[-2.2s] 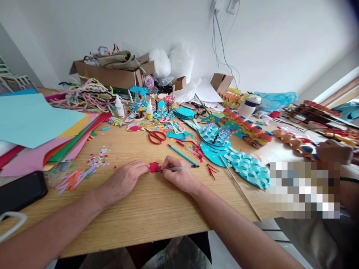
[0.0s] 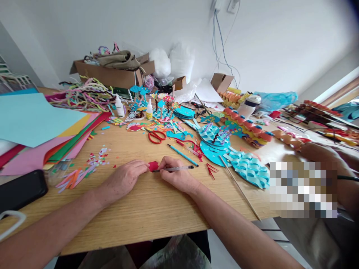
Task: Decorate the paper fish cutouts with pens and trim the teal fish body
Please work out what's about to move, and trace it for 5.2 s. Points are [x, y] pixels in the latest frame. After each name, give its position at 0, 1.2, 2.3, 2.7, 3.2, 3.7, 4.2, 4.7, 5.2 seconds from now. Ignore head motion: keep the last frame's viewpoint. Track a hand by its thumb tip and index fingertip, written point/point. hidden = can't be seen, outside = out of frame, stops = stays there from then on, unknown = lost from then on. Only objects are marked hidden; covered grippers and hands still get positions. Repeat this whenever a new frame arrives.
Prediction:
clear pen with black ends: [174, 169] [181, 162] [171, 173] [170, 166] [180, 162] [174, 171] [172, 173] stops
left hand: [137, 170]/[150, 174] [136, 167]/[149, 169] [144, 168]/[149, 167] [143, 171]/[149, 171] [140, 173]/[153, 173] stops
right hand: [162, 173]/[161, 172] [169, 162]/[168, 162] [163, 171]/[159, 165] [163, 163]/[158, 162] [169, 162]/[167, 160] [162, 169]/[159, 168] stops

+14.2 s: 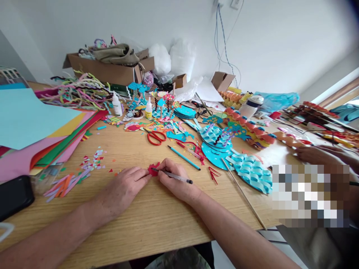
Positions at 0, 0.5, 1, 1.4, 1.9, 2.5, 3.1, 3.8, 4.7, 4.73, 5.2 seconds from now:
right hand: [160, 173]/[157, 172] [161, 171]/[158, 171] [161, 172]/[158, 171] [162, 171]/[160, 171] [162, 170]/[162, 170] [162, 172]/[161, 172] [163, 170]/[162, 170] [163, 171]/[162, 171] [165, 170]/[164, 169] [165, 171]/[164, 170] [159, 175]/[156, 174]

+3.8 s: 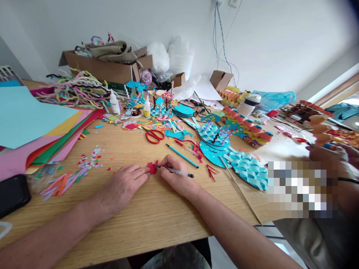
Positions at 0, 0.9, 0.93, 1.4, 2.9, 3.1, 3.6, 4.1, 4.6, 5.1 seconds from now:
right hand: [161, 169]/[160, 169] [164, 168]/[162, 167] [163, 169]/[162, 168] [157, 173]/[154, 172] [158, 174]/[155, 174] stops

